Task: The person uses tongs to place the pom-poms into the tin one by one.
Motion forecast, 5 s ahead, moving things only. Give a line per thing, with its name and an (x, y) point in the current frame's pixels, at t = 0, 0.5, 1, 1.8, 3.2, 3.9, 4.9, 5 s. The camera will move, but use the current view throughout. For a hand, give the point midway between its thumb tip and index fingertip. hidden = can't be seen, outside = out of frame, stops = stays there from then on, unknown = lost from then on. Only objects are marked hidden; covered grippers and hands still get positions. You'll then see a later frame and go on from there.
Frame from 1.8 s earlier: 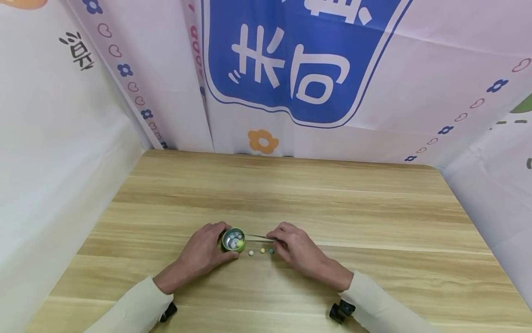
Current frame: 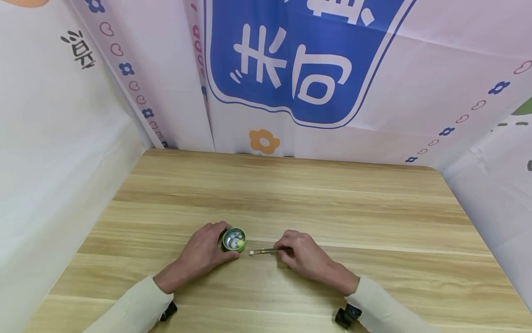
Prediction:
metal tweezers: (269, 250) (270, 250) (269, 248) (263, 240) (267, 242) (273, 244) (280, 248) (280, 248)
white pom-pom: (251, 253) (251, 253) (249, 250) (244, 239) hidden hidden hidden hidden
right hand: (269, 251) (270, 251) (269, 248) (264, 242) (267, 243) (275, 245) (280, 248) (281, 248)

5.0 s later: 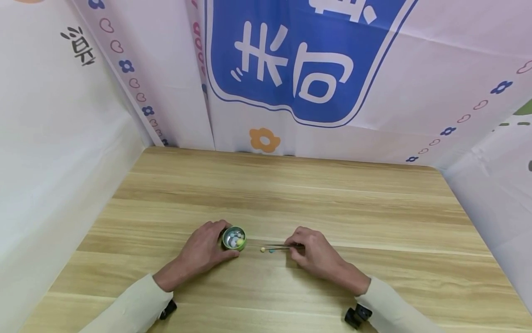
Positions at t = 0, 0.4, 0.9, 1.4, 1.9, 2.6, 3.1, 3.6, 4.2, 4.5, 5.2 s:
metal tweezers: (280, 247) (281, 248) (281, 247) (275, 241) (272, 240) (267, 239) (263, 239) (262, 238) (262, 238) (263, 239) (276, 241)
yellow pom-pom: (263, 249) (262, 249) (263, 248) (257, 241) (253, 240) (249, 237) (244, 238) (243, 237) (242, 237) (241, 238) hidden
right hand: (281, 247) (281, 248) (281, 246) (276, 242) (273, 241) (268, 240) (264, 239) (262, 239) (262, 240) (264, 240) (276, 242)

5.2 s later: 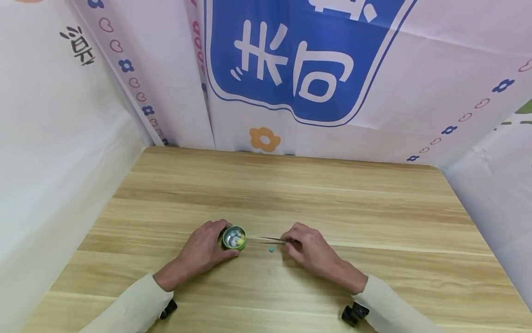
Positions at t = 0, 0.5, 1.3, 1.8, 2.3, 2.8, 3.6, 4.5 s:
metal tweezers: (276, 240) (281, 243) (288, 247) (289, 247) (289, 248) (284, 246) (268, 240) (259, 236)
teal green pom-pom: (271, 249) (271, 249) (271, 249) (271, 249) (271, 249) (267, 247) (249, 240) (241, 235)
right hand: (276, 242) (282, 245) (288, 248) (290, 248) (289, 248) (284, 245) (268, 240) (259, 237)

